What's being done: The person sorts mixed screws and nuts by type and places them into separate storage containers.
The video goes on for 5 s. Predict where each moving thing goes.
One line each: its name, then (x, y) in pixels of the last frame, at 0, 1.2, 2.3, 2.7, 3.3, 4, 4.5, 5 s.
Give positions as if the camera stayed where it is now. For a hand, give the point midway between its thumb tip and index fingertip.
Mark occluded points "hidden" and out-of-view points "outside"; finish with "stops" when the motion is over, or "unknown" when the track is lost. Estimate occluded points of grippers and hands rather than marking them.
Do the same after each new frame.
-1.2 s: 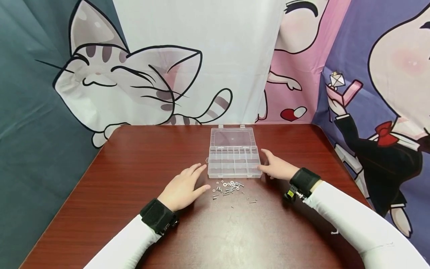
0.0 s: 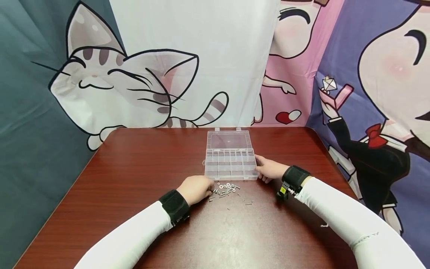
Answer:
left hand: (204, 193) (203, 192) (205, 165) (207, 166) (208, 165) (216, 167) (207, 175) (204, 187)

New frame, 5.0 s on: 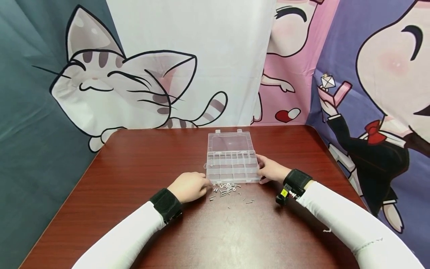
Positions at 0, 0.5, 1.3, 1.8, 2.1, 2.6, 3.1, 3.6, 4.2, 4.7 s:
small silver washer: hidden hidden hidden hidden hidden (212, 184) (212, 167) (212, 159) (212, 160) hidden
left hand: (204, 187) (206, 188) (203, 189) (202, 189) (200, 189) (202, 190) (205, 169) (203, 163) (201, 162) (207, 163)

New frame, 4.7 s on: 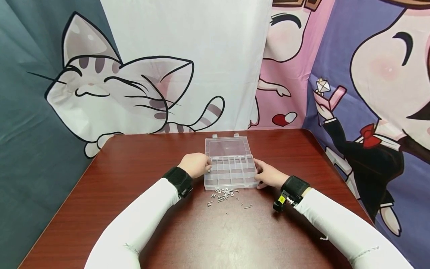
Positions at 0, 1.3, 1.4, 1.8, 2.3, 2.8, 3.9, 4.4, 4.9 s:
small silver nut: (216, 193) hidden hidden hidden hidden (216, 190) (206, 167) (209, 160) (212, 163)
left hand: (204, 168) (205, 195) (205, 195) (207, 193) (208, 191) (207, 193) (200, 169) (201, 165) (206, 169)

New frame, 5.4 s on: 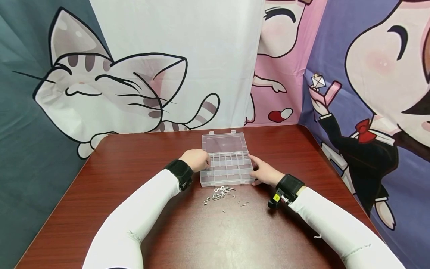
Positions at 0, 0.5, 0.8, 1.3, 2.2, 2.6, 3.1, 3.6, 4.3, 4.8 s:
medium silver washer: (228, 193) (228, 193) (228, 193) (228, 193) hidden hidden hidden (232, 188) (204, 175) (205, 175)
left hand: (201, 166) (203, 165) (206, 171) (205, 182) (224, 191) (226, 190) (225, 191) (224, 191) (197, 177) (196, 178)

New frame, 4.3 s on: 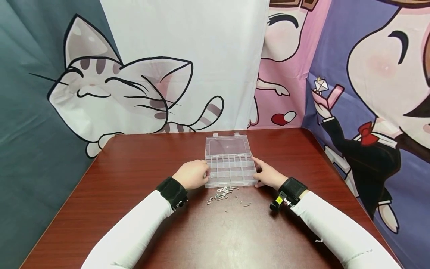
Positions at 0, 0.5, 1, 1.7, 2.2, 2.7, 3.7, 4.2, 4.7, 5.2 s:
silver hex nut: (222, 190) (222, 190) (222, 190) (222, 190) hidden hidden hidden (226, 186) (213, 176) (206, 176)
left hand: (201, 177) (200, 178) (203, 178) (212, 188) (215, 190) (219, 188) (219, 190) (220, 190) (206, 177) (201, 177)

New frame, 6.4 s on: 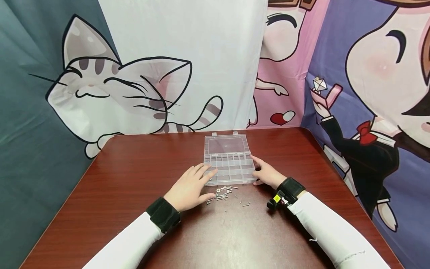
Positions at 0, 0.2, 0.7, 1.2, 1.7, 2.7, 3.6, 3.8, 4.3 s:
large silver washer: (218, 191) (218, 191) (218, 191) hidden hidden (222, 185) (205, 173) stops
left hand: (210, 183) (209, 188) (210, 192) (214, 189) (215, 190) (217, 189) (199, 176) stops

